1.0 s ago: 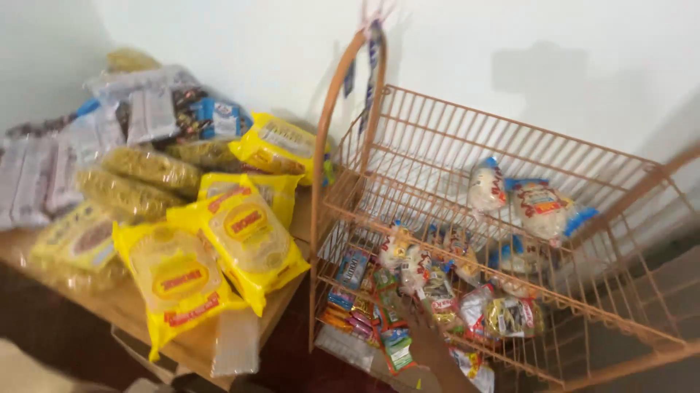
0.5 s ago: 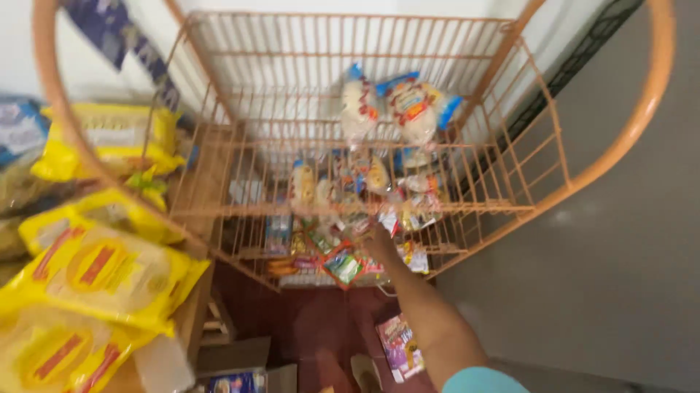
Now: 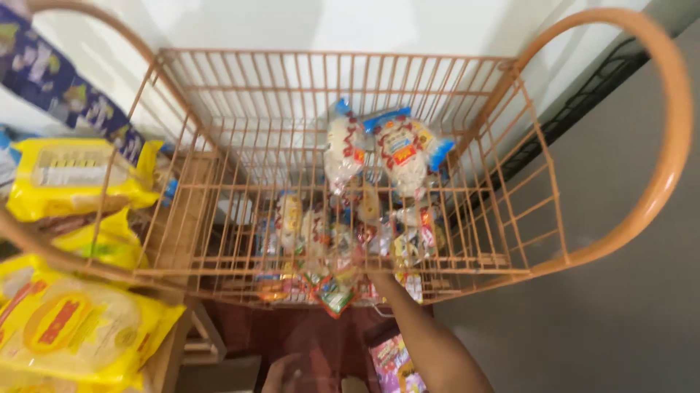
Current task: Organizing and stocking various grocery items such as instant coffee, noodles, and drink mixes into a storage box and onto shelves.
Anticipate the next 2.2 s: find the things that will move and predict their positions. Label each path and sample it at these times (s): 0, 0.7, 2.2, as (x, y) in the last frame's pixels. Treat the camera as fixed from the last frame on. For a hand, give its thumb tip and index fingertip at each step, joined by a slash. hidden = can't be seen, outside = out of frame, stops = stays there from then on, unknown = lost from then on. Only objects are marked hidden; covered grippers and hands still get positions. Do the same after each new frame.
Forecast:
clear snack packet with red and white label: (342, 249) (365, 274) (296, 325)
left hand: (302, 365)/(299, 350) (346, 258)/(347, 254) (295, 343)/(279, 331)
right hand: (359, 260)/(357, 263) (391, 267)/(388, 261) (325, 267)/(309, 258)

